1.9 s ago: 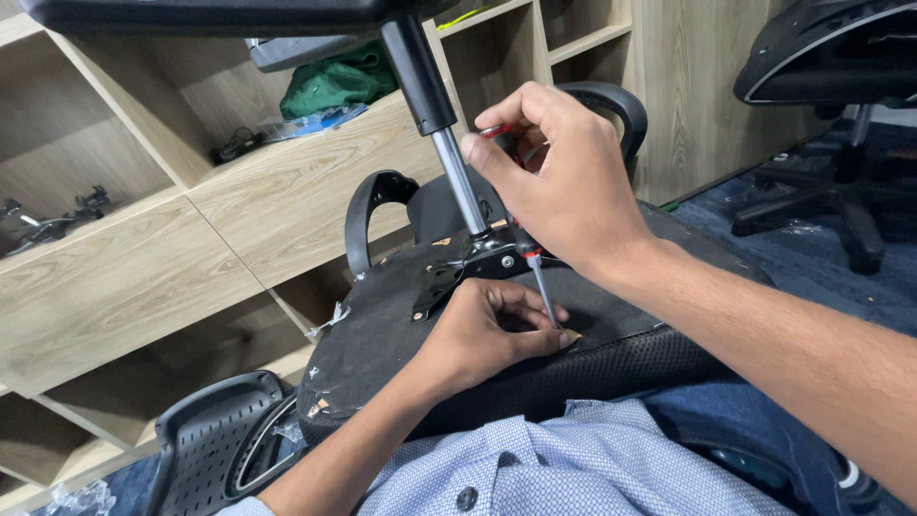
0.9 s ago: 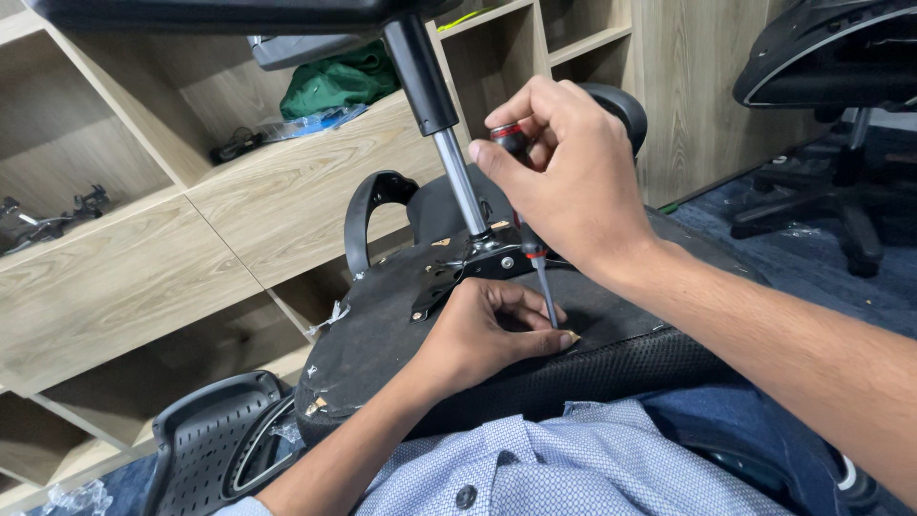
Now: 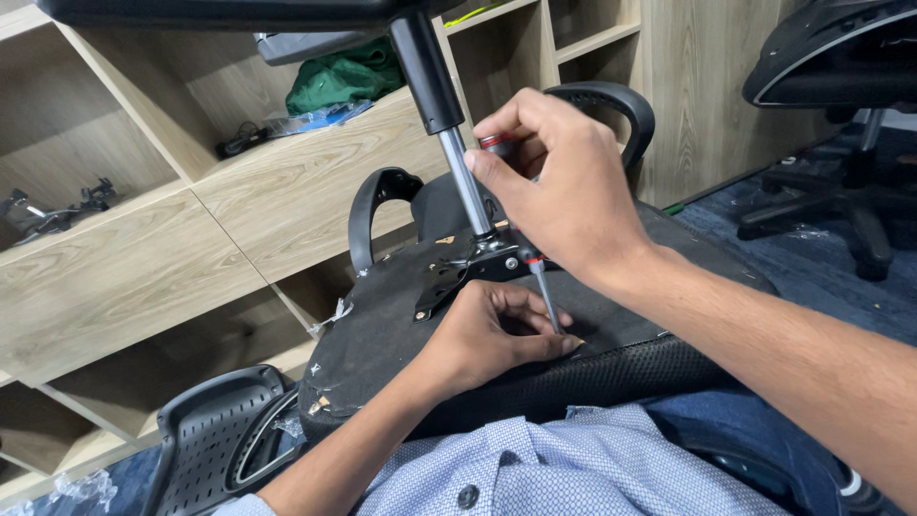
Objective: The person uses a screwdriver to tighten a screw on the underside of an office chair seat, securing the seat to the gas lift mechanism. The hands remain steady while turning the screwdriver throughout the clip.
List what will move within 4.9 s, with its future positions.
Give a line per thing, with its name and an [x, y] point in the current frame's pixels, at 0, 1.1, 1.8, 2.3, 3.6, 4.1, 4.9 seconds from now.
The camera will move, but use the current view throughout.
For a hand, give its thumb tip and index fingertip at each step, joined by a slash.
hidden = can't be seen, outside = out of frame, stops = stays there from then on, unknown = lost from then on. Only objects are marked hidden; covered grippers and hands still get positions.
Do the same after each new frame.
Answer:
left hand: [566, 346]/[566, 332] [568, 349]/[561, 335] [570, 347]/[555, 339] [569, 348]/[552, 344] [570, 349]/[556, 344] [574, 348]/[555, 351] [572, 350]/[556, 340]
right hand: [475, 159]/[486, 143] [477, 152]/[489, 143] [486, 143]/[487, 137] [490, 157]/[489, 154] [493, 143]/[492, 143] stops

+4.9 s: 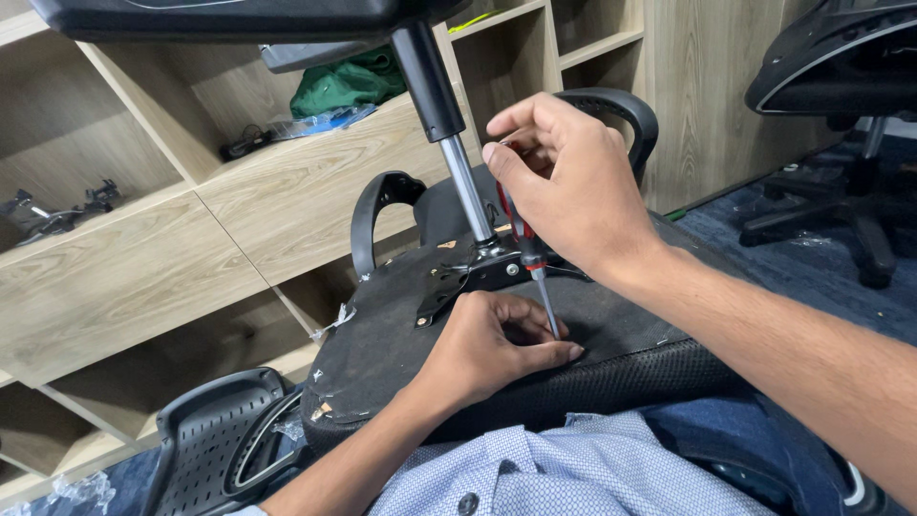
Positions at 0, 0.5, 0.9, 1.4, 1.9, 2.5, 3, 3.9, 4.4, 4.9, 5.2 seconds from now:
right hand: [487, 147]/[490, 136] [485, 149]/[484, 159] [475, 166]/[480, 165] [481, 163]/[485, 154] [491, 149]/[491, 151] [493, 149]/[493, 161] [474, 166]/[490, 157] [488, 145]/[494, 155] [466, 172]/[476, 162] [472, 163]/[471, 157] [477, 173]/[490, 156]

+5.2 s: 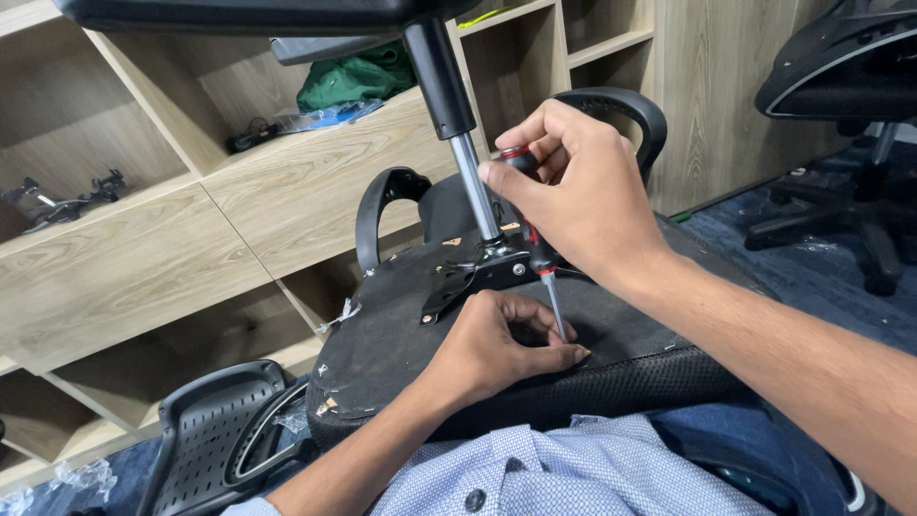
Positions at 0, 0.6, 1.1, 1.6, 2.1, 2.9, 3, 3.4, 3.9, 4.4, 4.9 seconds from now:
right hand: [492, 172]/[505, 154] [496, 159]/[509, 154] [490, 162]/[488, 149] [500, 153]/[501, 154] [491, 169]/[492, 158] [482, 167]/[497, 153] [491, 160]/[511, 148] [493, 153]/[497, 128] [513, 150]/[513, 155] [494, 163]/[512, 157] [483, 179]/[498, 160]

